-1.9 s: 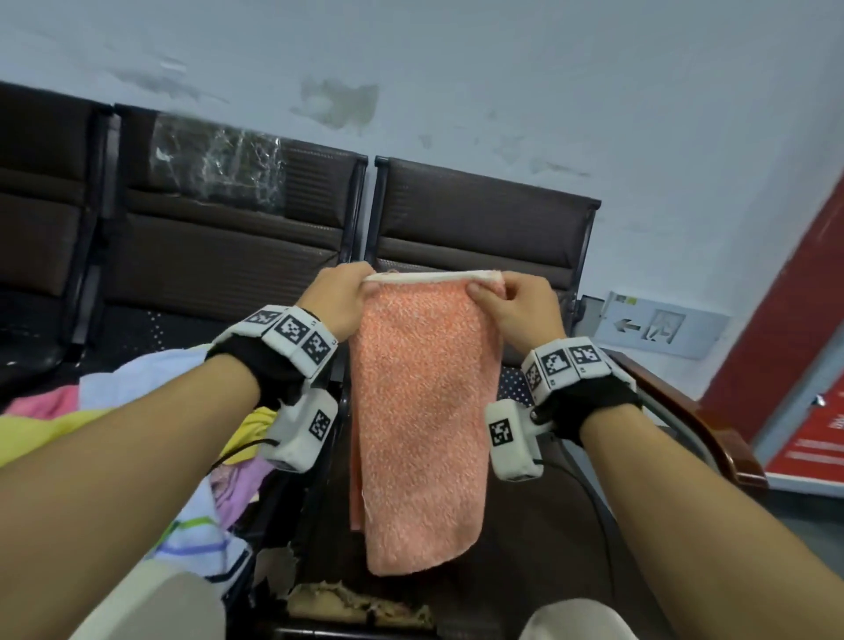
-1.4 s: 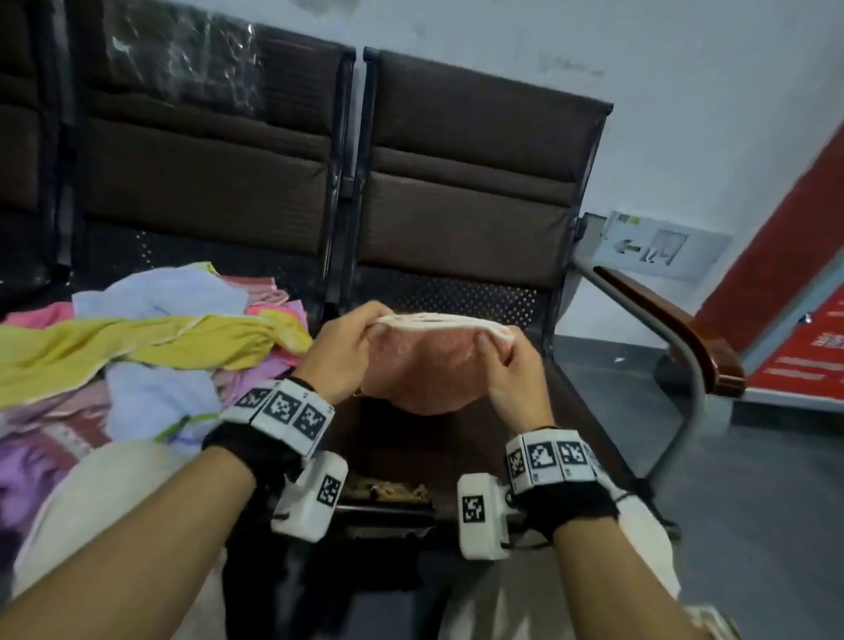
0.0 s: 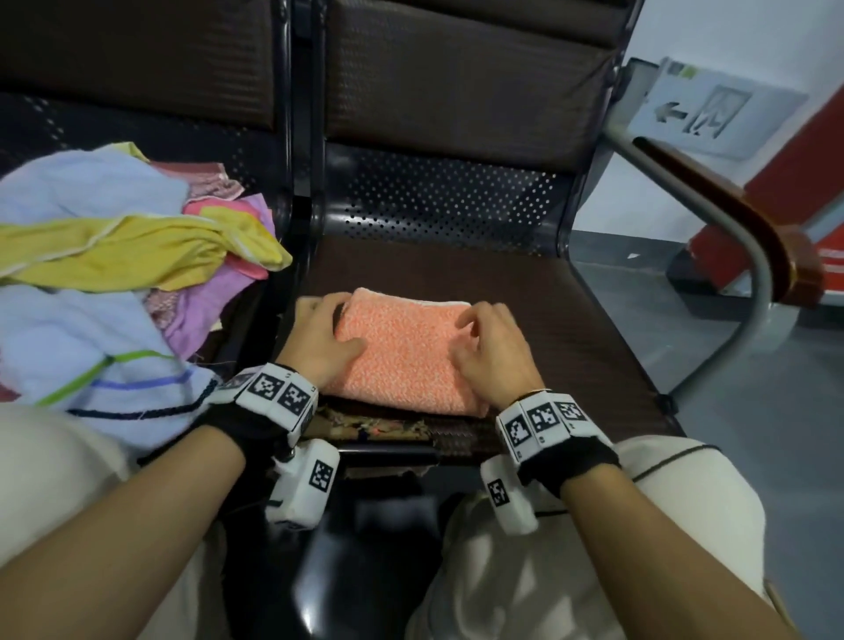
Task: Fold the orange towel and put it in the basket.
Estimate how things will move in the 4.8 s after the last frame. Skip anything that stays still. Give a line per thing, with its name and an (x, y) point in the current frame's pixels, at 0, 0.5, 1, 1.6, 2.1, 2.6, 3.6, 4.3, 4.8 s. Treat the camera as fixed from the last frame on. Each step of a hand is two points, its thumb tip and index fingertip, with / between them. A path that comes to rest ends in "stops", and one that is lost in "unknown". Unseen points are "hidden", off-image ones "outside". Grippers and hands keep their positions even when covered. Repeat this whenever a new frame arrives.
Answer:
orange towel: (406, 352) (409, 366) (413, 358) (401, 334) (406, 260) outside outside outside hidden
left hand: (363, 340)/(351, 297) (370, 416)/(381, 363) (369, 335)/(359, 341) (367, 307)/(362, 307) (408, 283)/(341, 183) (691, 363)/(674, 314) outside (686, 602)/(685, 614) (548, 252)/(546, 260)
right hand: (457, 343)/(459, 326) (463, 396)/(453, 378) (454, 374)/(460, 341) (441, 317)/(478, 330) (426, 224)/(458, 207) outside outside outside (579, 312)/(568, 312)

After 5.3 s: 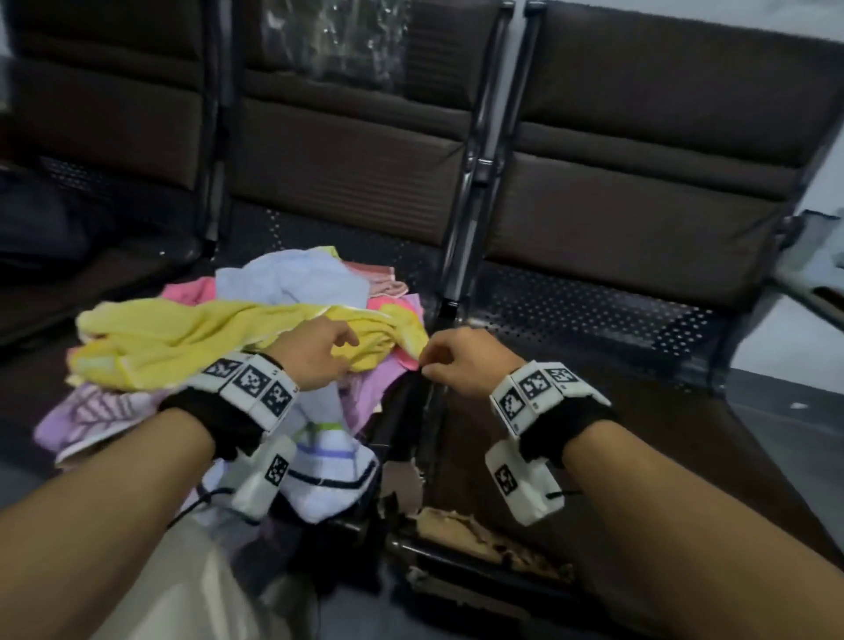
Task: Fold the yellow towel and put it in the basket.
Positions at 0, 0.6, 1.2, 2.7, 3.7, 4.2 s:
yellow towel: (231, 335) (235, 330) (509, 391) (524, 457) (623, 433) (575, 447)
left hand: (353, 362)/(358, 344) (331, 361)/(328, 335) (459, 360)/(439, 369) (490, 388)/(479, 376) (565, 343)/(539, 365) (540, 359)/(526, 374)
right hand: (425, 370)/(419, 365) (358, 355)/(361, 354) (587, 307)/(587, 318) (589, 377)/(604, 387) (701, 320)/(699, 339) (590, 481)/(619, 477)

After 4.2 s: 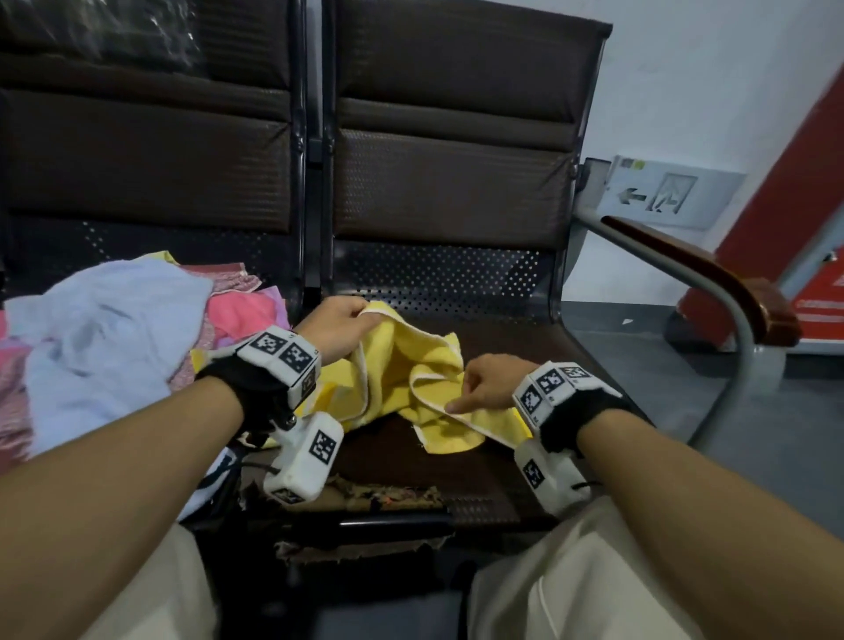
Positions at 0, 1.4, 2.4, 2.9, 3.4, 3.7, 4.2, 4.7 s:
yellow towel: (402, 376) (400, 343) (402, 369) (385, 379) (389, 379) (385, 364) (364, 379) (369, 391)
left hand: (378, 312)/(371, 330) (346, 321)/(339, 342) (352, 290)/(353, 268) (367, 303)/(371, 309) (378, 282)/(391, 307) (349, 271)/(365, 286) (275, 269)/(292, 280) (299, 293)/(294, 318)
right hand: (444, 411)/(471, 402) (463, 247)/(449, 253) (411, 283)/(424, 312) (375, 304)/(381, 305) (378, 288)/(383, 299) (379, 286)/(396, 302) (421, 391)/(453, 390) (447, 325)/(451, 329)

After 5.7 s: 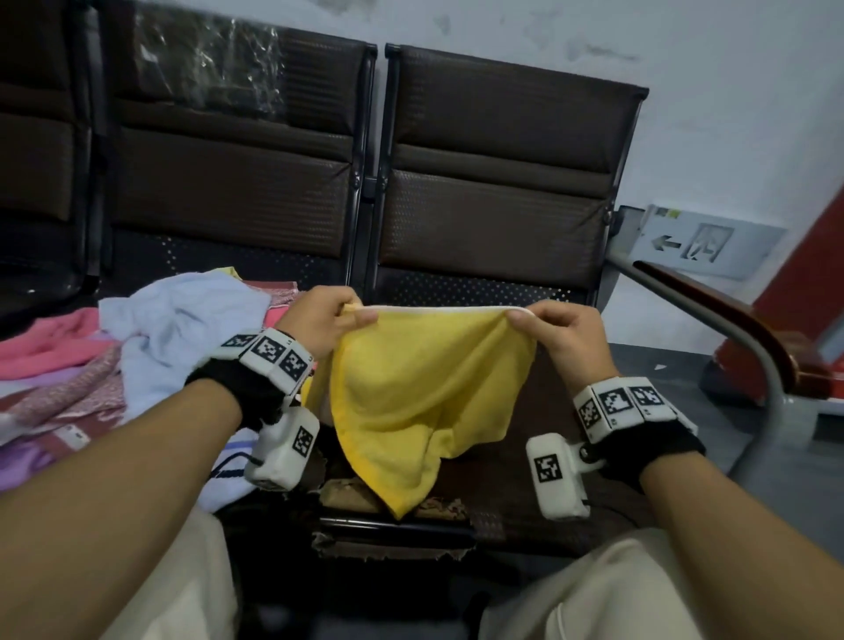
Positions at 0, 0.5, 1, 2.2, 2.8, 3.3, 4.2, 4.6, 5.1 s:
yellow towel: (422, 389) (394, 389) (397, 392) (452, 297) (434, 371) (426, 387) (423, 400) (421, 403) (408, 393)
left hand: (377, 309)/(356, 325) (297, 254)/(296, 280) (293, 282)/(297, 303) (286, 131)/(295, 140) (322, 274)/(329, 297) (380, 288)/(386, 298) (410, 319)/(419, 333) (403, 336)/(413, 338) (368, 316)/(369, 318)
right hand: (506, 311)/(513, 328) (492, 384)/(522, 392) (516, 343)/(514, 337) (629, 178)/(633, 205) (561, 310)/(553, 328) (470, 311)/(456, 309) (416, 332)/(422, 332) (415, 346)/(420, 346) (447, 349)/(460, 309)

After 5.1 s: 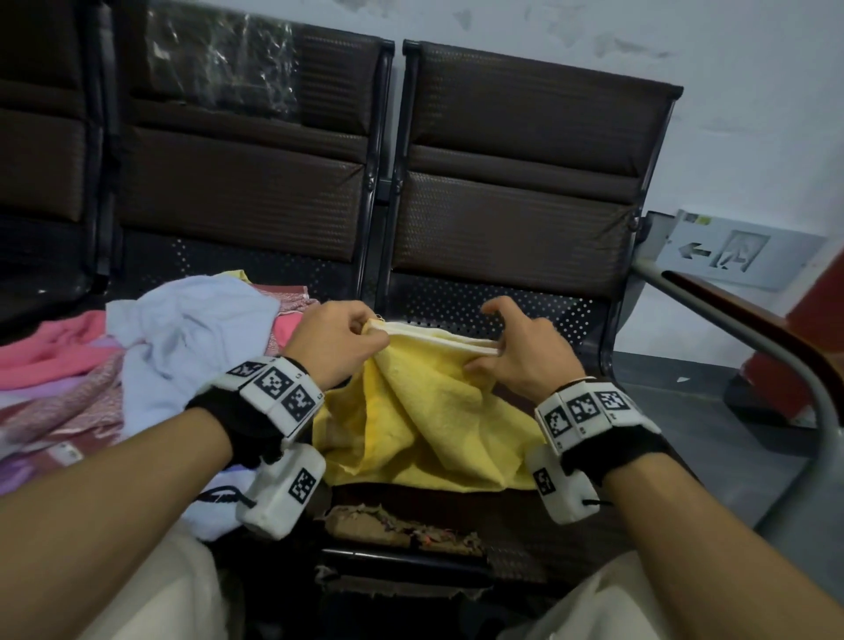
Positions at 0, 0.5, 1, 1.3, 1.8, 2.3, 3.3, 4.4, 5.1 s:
yellow towel: (422, 416) (410, 431) (444, 419) (484, 338) (459, 288) (503, 384) (463, 440) (457, 470) (436, 442)
left hand: (381, 332)/(382, 334) (380, 347)/(374, 352) (400, 327)/(410, 333) (395, 180)/(411, 188) (396, 137)/(397, 141) (421, 326)/(434, 315) (419, 423)/(398, 374) (406, 462)/(400, 467) (399, 419)/(390, 415)
right hand: (464, 368)/(479, 324) (454, 398)/(470, 390) (496, 340)/(493, 349) (535, 197)/(550, 199) (530, 149)/(538, 169) (551, 364)/(549, 367) (503, 438)/(511, 438) (497, 521)/(495, 480) (477, 428)/(506, 444)

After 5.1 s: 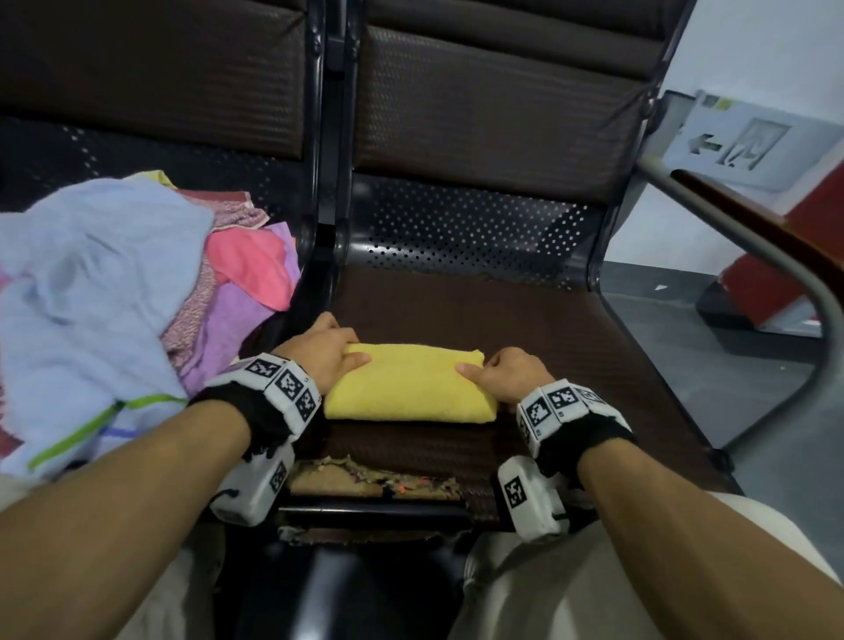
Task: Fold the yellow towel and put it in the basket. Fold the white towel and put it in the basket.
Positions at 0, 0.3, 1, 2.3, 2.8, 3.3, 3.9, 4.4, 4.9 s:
yellow towel: (410, 384) (404, 375) hidden outside outside hidden hidden hidden hidden
bluish-white towel with stripes: (92, 310) (92, 310) (92, 310) (92, 310) (92, 310) (92, 310) (86, 320) (246, 380) (339, 374)
left hand: (368, 354)/(358, 348) (357, 353)/(363, 338) (762, 469)/(730, 420) outside (689, 448)/(708, 468) (204, 292)/(221, 290) (102, 350)/(109, 335) (306, 261)/(304, 260) (364, 295)/(373, 277)
right hand: (456, 361)/(487, 374) (450, 333)/(471, 348) outside outside (719, 484)/(694, 467) (319, 285)/(312, 281) (154, 380)/(176, 376) (329, 256)/(321, 260) (447, 292)/(432, 285)

